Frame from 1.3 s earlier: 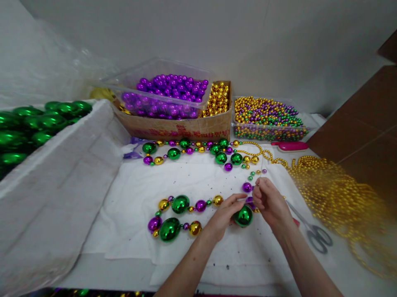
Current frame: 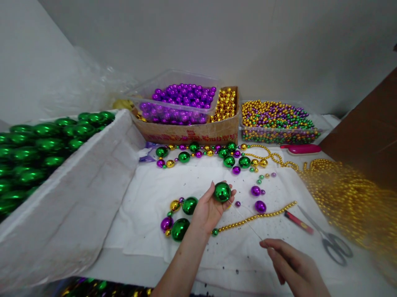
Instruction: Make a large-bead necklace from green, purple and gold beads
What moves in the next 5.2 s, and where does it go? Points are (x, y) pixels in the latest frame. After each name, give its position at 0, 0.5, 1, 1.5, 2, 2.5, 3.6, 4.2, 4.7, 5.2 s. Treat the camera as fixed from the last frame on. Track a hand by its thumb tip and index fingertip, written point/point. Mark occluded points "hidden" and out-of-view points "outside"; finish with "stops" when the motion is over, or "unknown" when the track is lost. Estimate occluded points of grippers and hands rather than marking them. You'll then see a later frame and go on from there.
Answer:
partly strung bead necklace: (180, 229) (180, 229) (180, 229) (180, 229) (180, 229) (180, 229) (182, 226) (183, 225) (181, 245) (206, 230)
large green bead: (223, 192) (236, 201) (242, 213) (247, 211) (255, 206) (287, 195) (231, 195) (224, 184) (209, 194) (214, 196)
long beading needle: (256, 234) (252, 222) (256, 223) (245, 189) (243, 166) hidden hidden hidden hidden hidden
left hand: (215, 183)/(225, 183) (230, 197)/(235, 188) (251, 218)/(249, 199) (242, 176)/(253, 178) (244, 160)/(252, 160) (233, 189)/(238, 188) (234, 200)/(236, 193) (212, 185)/(212, 186) (199, 198)/(198, 195) (227, 197)/(228, 200)
right hand: (267, 251)/(258, 246) (265, 241)/(257, 237) (261, 234)/(258, 233) (259, 203)/(255, 189) (268, 188)/(264, 193) (323, 177)/(319, 181) (350, 191)/(350, 194) (385, 180)/(384, 181) unknown

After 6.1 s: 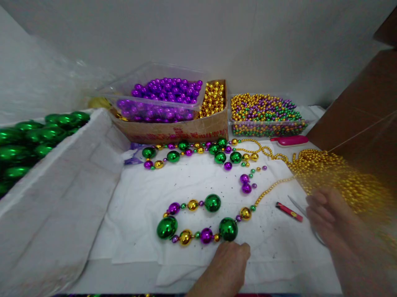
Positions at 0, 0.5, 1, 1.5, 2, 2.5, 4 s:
long beading needle: hidden (294, 191) (276, 184) (276, 184) (285, 192) (278, 199) (254, 205)
small gold bead: hidden hidden hidden hidden (233, 150) (227, 170) (234, 182)
left hand: (244, 262)/(247, 269) (244, 181)/(245, 185) (250, 173)/(252, 171) (256, 170)/(255, 166) (235, 151)/(237, 150) (225, 170)/(227, 169) (234, 184)/(232, 181)
right hand: (328, 194)/(324, 196) (298, 209)/(295, 211) (285, 210)/(282, 208) (285, 208)/(281, 207) (292, 210)/(288, 208) (289, 216)/(287, 215) (271, 226)/(266, 225)

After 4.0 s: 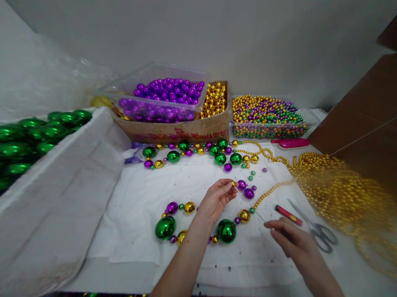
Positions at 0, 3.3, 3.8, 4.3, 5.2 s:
long beading needle: (253, 208) (298, 158) (287, 180) (269, 190) (254, 210)
small gold bead: (234, 184) (307, 200) (296, 210) (278, 213) (265, 228)
medium purple bead: (242, 186) (242, 186) (242, 186) (242, 184) (231, 174)
left hand: (234, 186)/(232, 183) (191, 194)/(195, 189) (232, 199)/(235, 199) (243, 188)/(247, 183) (227, 172)/(233, 173)
right hand: (271, 230)/(265, 228) (308, 214)/(305, 210) (299, 214)/(290, 201) (280, 216)/(274, 208) (263, 233)/(259, 226)

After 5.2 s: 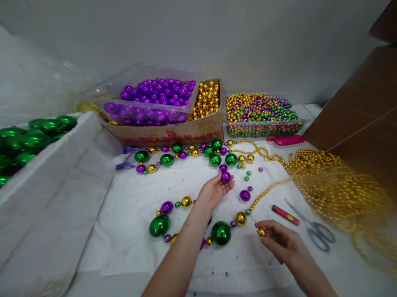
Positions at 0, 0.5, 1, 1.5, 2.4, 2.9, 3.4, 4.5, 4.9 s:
long beading needle: (249, 213) (248, 209) (247, 204) (247, 203) (242, 204) (243, 201) (254, 197) (245, 196) (247, 198)
small gold bead: (262, 232) (261, 228) (260, 224) (259, 224) (257, 228) (256, 230) (232, 220) stops
medium purple bead: (226, 177) (231, 180) (235, 180) (235, 180) (231, 179) (226, 176) (233, 187) stops
left hand: (222, 174)/(228, 175) (229, 176)/(232, 178) (235, 179)/(235, 177) (236, 179)/(235, 179) (233, 180)/(231, 174) (227, 177)/(224, 169) (230, 185)/(234, 186) stops
right hand: (259, 238)/(256, 229) (259, 233)/(255, 225) (259, 228)/(255, 221) (259, 228)/(255, 221) (251, 220)/(250, 223) (255, 220)/(255, 227) (273, 209)/(267, 203) (257, 212)/(249, 202) (258, 215)/(250, 204)

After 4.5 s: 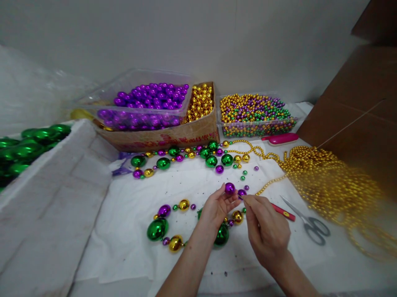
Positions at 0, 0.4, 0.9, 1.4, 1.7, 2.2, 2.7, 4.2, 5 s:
long beading needle: (238, 196) (240, 197) (242, 196) (242, 200) (243, 200) (244, 200) (244, 204) (234, 177) (235, 164)
medium purple bead: (230, 189) (228, 189) (228, 190) (228, 190) (227, 190) (226, 191) (227, 191) (241, 182) (232, 207)
left hand: (226, 185)/(230, 188) (225, 186)/(229, 188) (225, 187)/(229, 188) (226, 187)/(227, 190) (225, 187)/(227, 190) (224, 187)/(223, 190) (224, 186)/(226, 191) (236, 174)/(239, 175) (243, 170)/(245, 171)
right hand: (250, 210)/(242, 201) (251, 213)/(243, 203) (255, 208)/(246, 201) (257, 217)/(248, 208) (257, 217)/(248, 208) (257, 218)/(248, 209) (260, 224)/(251, 211) (246, 191)/(244, 188) (264, 186)/(261, 189)

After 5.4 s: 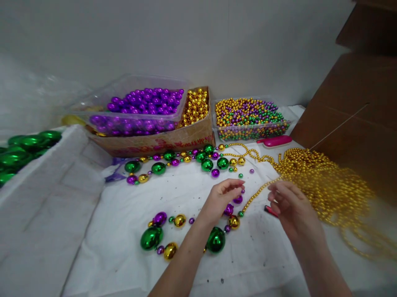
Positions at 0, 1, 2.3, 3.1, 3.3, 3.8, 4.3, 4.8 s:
long beading needle: (245, 165) (280, 156) (272, 190) (257, 195) (254, 192) (257, 184) (255, 185) (248, 199)
small green bead: (241, 176) (241, 176) hidden (230, 182) (234, 181) (272, 193) (280, 197) (270, 207)
medium gold bead: (233, 162) (233, 162) (233, 162) (233, 162) (233, 162) (228, 166) (222, 171) (215, 186)
left hand: (242, 189)/(244, 182) (229, 198)/(234, 189) (236, 180)/(239, 177) (228, 183)/(232, 182) (233, 183)/(234, 182) (234, 163)/(239, 159) (222, 169)/(224, 166) (212, 184)/(216, 181)
right hand: (277, 185)/(276, 188) (304, 201)/(308, 203) (308, 205)/(309, 209) (290, 211)/(290, 212) (275, 207)/(274, 206) (285, 199)/(285, 205) (288, 200)/(290, 207) (282, 209)/(283, 215)

